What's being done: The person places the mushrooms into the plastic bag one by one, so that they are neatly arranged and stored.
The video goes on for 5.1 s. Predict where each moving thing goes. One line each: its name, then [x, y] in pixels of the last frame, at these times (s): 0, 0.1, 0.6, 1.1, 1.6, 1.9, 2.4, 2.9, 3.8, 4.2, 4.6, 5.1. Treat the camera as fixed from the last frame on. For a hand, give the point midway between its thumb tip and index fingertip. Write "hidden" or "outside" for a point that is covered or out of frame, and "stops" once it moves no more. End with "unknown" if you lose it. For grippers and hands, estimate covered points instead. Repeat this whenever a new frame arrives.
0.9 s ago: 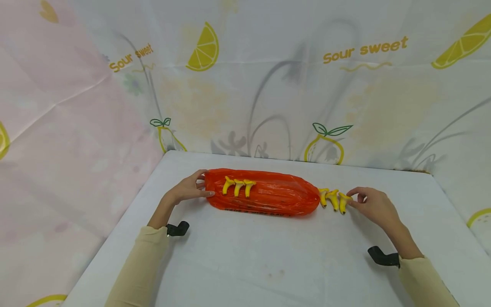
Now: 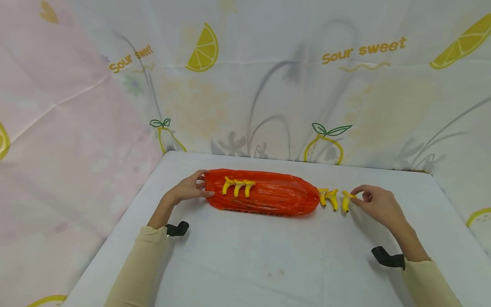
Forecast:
small yellow banana-shaped toy: [346, 201] [347, 199] [343, 191] [330, 183] [311, 179] [300, 177] [283, 178] [271, 182] [260, 187] stops
right hand: [350, 199] [351, 197] [347, 191] [335, 182] [315, 178] [304, 176] [285, 175] [271, 179] [259, 184] [258, 186] [256, 187] [263, 186]

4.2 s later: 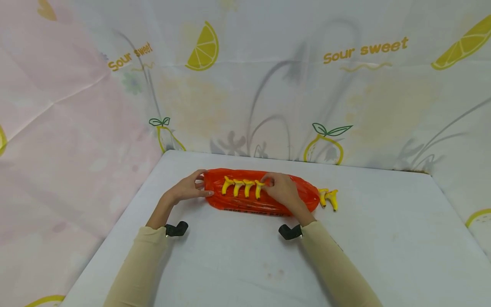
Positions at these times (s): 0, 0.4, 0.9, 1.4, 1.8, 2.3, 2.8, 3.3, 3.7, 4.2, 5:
small yellow banana-shaped toy: [333, 200] [333, 200] [333, 200] [333, 200] [333, 200] [333, 200] [333, 200] [336, 201] [338, 202] [340, 194] [313, 180]
right hand: [258, 186] [256, 187] [263, 186] [279, 185] [300, 183] [315, 188] [324, 193] [327, 196] [331, 197] [335, 188] [309, 174]

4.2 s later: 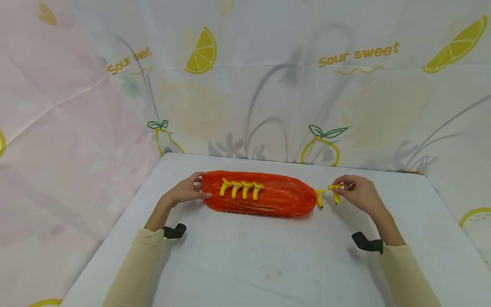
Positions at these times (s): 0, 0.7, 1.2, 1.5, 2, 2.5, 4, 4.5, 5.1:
small yellow banana-shaped toy: [335, 194] [309, 180] [287, 180] [277, 181] [269, 185] [268, 188] stops
right hand: [331, 189] [306, 175] [284, 174] [272, 176] [264, 180] [263, 184] [278, 182] [296, 179] [310, 184]

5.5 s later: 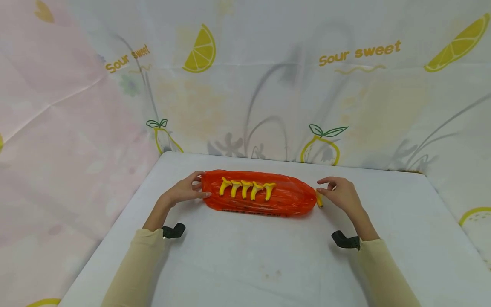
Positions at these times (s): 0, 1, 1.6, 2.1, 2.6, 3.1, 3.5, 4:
small yellow banana-shaped toy: [319, 198] [321, 198] [328, 191] [318, 184] [300, 183] [287, 184] [280, 187] [279, 190]
right hand: [315, 187] [321, 194] [329, 189] [319, 181] [302, 178] [288, 180] [281, 183] [278, 187]

